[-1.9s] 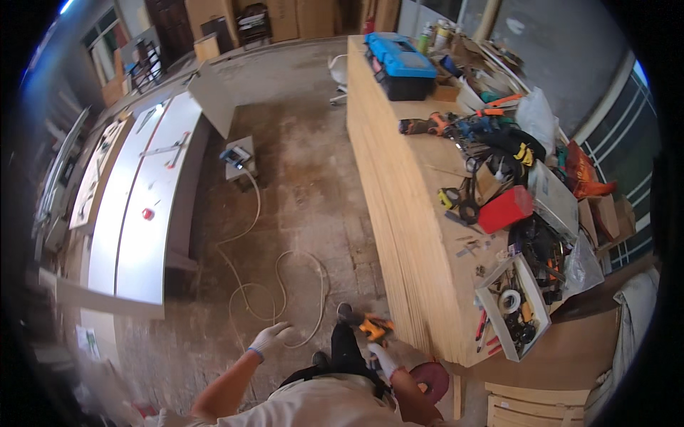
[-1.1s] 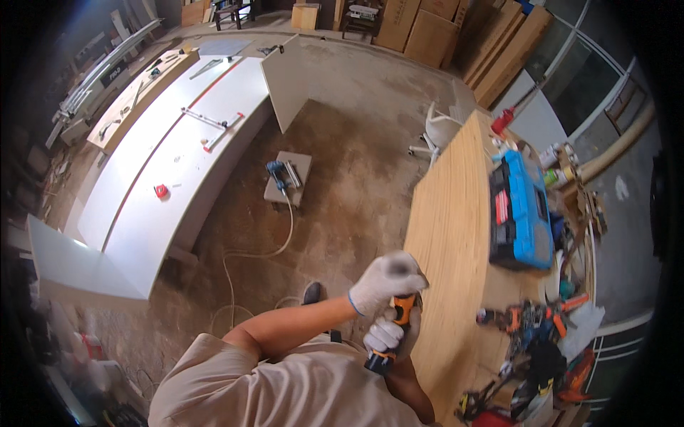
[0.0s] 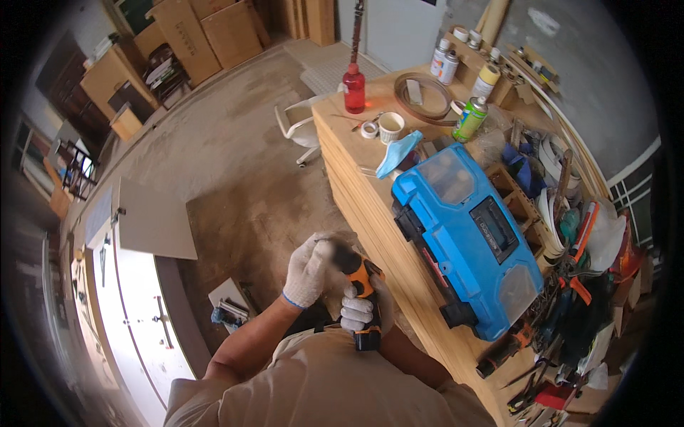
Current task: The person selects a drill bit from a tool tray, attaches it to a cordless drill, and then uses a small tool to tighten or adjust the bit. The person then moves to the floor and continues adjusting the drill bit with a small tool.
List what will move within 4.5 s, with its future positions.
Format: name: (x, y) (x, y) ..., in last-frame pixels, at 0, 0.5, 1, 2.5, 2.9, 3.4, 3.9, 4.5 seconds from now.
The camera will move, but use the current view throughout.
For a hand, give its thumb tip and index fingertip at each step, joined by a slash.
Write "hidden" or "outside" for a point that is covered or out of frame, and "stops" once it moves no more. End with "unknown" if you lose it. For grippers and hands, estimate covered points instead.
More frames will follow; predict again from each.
orange and black cordless drill: (360, 278) (370, 257) (356, 236) (412, 384) outside outside outside outside
left hand: (325, 243)/(342, 240) (383, 225)/(383, 225) (351, 203)/(359, 206) (361, 197)/(363, 182) (478, 358)/(489, 352) (552, 425)/(557, 422) (545, 419)/(546, 414) (532, 420)/(534, 415)
right hand: (377, 276)/(354, 293) (393, 258)/(366, 260) (375, 247)/(350, 244) (401, 387)/(392, 381) outside outside outside outside

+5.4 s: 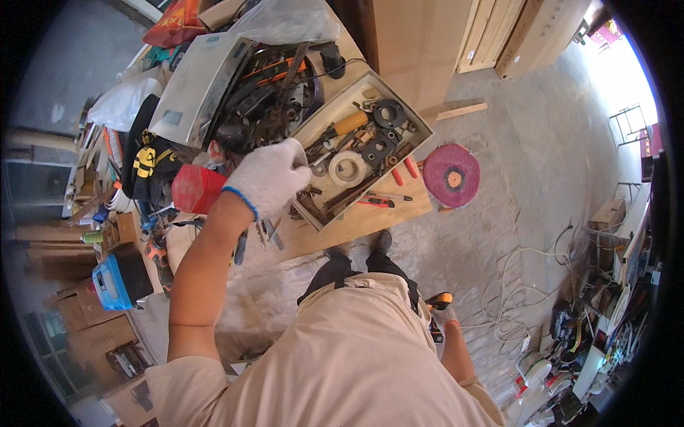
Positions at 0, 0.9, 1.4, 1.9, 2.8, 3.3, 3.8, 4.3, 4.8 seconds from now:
orange and black cordless drill: (439, 302) (437, 278) (422, 274) (422, 279) (280, 300) (272, 298) (271, 298) (288, 304) (290, 305)
steel twist drill bit: hidden (274, 207) (314, 240) (325, 240) (223, 219) (241, 217) (254, 208) (300, 206) (312, 204)
left hand: (307, 170)/(301, 165) (255, 206)/(268, 199) (296, 236)/(310, 230) (318, 237)/(330, 234) (232, 239)/(254, 257) (252, 240)/(271, 258) (258, 235)/(284, 240) (297, 236)/(323, 250) (306, 240)/(331, 250)
right hand: (428, 308)/(430, 309) (419, 297)/(418, 292) (400, 299)/(400, 285) (398, 305)/(397, 288) (384, 190)/(367, 176) (378, 135)/(393, 135) (356, 137)/(359, 140) (335, 188)/(320, 167) (316, 201)/(312, 179)

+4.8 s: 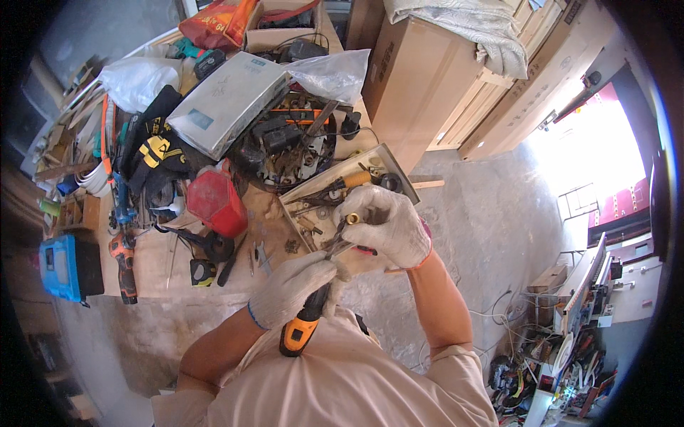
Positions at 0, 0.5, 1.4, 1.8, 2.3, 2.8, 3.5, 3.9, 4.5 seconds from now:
orange and black cordless drill: (303, 322) (298, 322) (297, 328) (294, 325) (291, 323) (291, 318) (287, 316) (285, 312) (279, 313)
steel twist drill bit: (337, 237) (330, 234) (335, 237) (324, 239) (315, 236) (318, 227) (295, 233) (286, 232) (282, 235)
small brass stop collar: (352, 219) (350, 213) (328, 250) (318, 256) (310, 250) (312, 238) (294, 252) (285, 252) (281, 255)
left hand: (329, 266)/(345, 277) (321, 265)/(337, 274) (324, 275)/(335, 278) (308, 261)/(321, 286) (299, 255)/(313, 285) (306, 244)/(323, 257) (286, 250)/(301, 250) (281, 254)/(295, 268) (275, 256)/(288, 273)
right hand: (344, 235)/(342, 217) (347, 233)/(336, 200) (329, 261)/(317, 245) (326, 261)/(323, 251) (317, 255)/(313, 244) (324, 233)/(319, 233) (311, 258)/(306, 246) (358, 256)/(353, 245) (383, 183)/(384, 180)

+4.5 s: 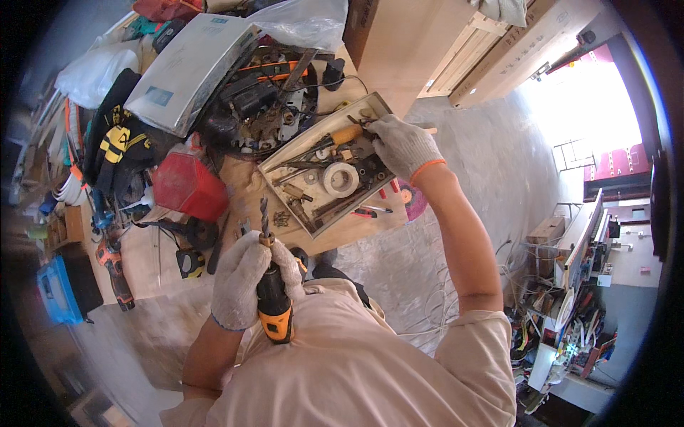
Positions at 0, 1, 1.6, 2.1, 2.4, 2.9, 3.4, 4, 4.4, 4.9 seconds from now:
orange and black cordless drill: (274, 310) (267, 295) (268, 294) (270, 295) (268, 294) (262, 295) (259, 296) (264, 301) (265, 302) (271, 300)
steel twist drill bit: (264, 217) (246, 197) (244, 199) (245, 200) (246, 200) (244, 198) (247, 189) (244, 193) (244, 192) (257, 191)
small brass stop collar: (266, 240) (249, 219) (247, 221) (249, 224) (249, 223) (248, 221) (249, 208) (245, 214) (246, 213) (260, 211)
left hand: (259, 244)/(278, 259) (239, 226)/(260, 233) (237, 227)/(259, 238) (239, 230)/(259, 240) (239, 229)/(259, 241) (244, 226)/(266, 241) (244, 217)/(261, 227) (241, 222)/(261, 234) (240, 222)/(261, 233) (250, 217)/(274, 216)
right hand: (377, 137)/(377, 133) (330, 173)/(322, 162) (370, 163)/(363, 159) (397, 138)/(391, 136) (390, 159)/(382, 159) (393, 164)/(394, 164) (393, 160)/(394, 159) (387, 163)/(386, 154) (393, 161)/(394, 145) (380, 168)/(371, 150)

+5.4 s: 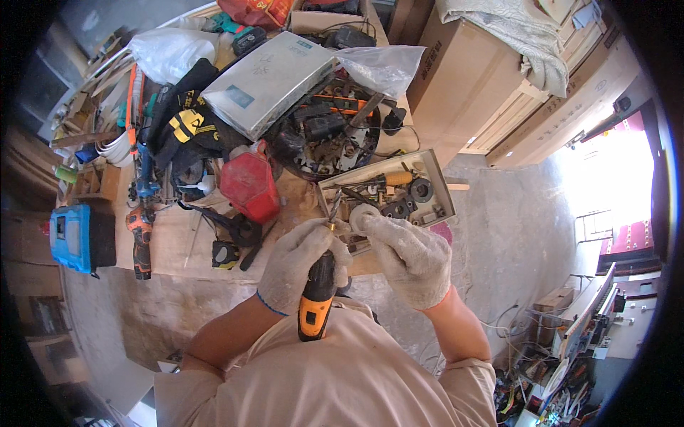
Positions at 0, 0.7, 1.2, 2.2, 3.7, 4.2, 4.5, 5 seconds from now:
steel twist drill bit: (336, 208) (341, 207) (345, 209) (354, 215) (345, 209) (348, 210) (347, 210) (342, 210)
small brass stop collar: (331, 226) (337, 224) (341, 226) (348, 232) (340, 229) (342, 230) (340, 229) (336, 228)
small metal hex key: (348, 223) (349, 224) (354, 229) (365, 239) (359, 236) (364, 237) (361, 241) (357, 238)
left hand: (323, 229)/(340, 235) (329, 229)/(342, 233) (336, 228)/(351, 235) (343, 237)/(357, 240) (331, 225)/(347, 241) (333, 225)/(349, 245) (333, 225)/(347, 246) (328, 225)/(343, 240)
right hand: (375, 247)/(369, 224) (369, 254)/(364, 220) (382, 254)/(365, 226) (375, 260)/(379, 239) (376, 267)/(380, 237) (385, 245)/(389, 223) (374, 265)/(378, 256) (394, 262)/(384, 234)

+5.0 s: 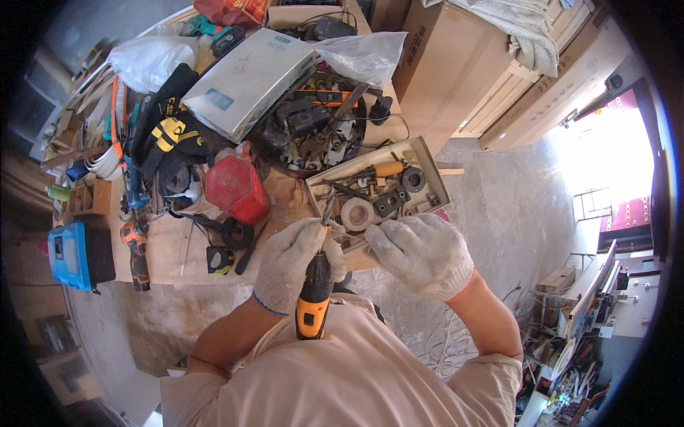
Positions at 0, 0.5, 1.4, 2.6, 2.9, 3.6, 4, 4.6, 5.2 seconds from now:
steel twist drill bit: (329, 208) (331, 208) (328, 206) (327, 211) (324, 211) (324, 212) (328, 210) (329, 210) (332, 231)
small brass stop collar: (325, 227) (327, 228) (324, 227) (323, 230) (320, 230) (320, 230) (325, 229) (326, 229) (328, 251)
small metal hex key: (347, 236) (349, 237) (347, 236) (342, 238) (342, 237) (341, 238) (340, 239) (344, 236) (345, 252)
left hand: (316, 225)/(333, 239) (319, 225)/(336, 243) (315, 223)/(334, 235) (313, 227)/(337, 233) (311, 227)/(334, 232) (311, 227)/(332, 240) (314, 226)/(334, 237) (314, 227)/(334, 237) (321, 247)/(337, 245)
right hand: (387, 258)/(375, 231) (364, 255)/(368, 249) (369, 259)/(372, 234) (358, 243)/(355, 261) (359, 268)/(364, 237) (354, 249)/(354, 249) (355, 254)/(355, 243) (359, 254)/(353, 238) (359, 273)/(353, 253)

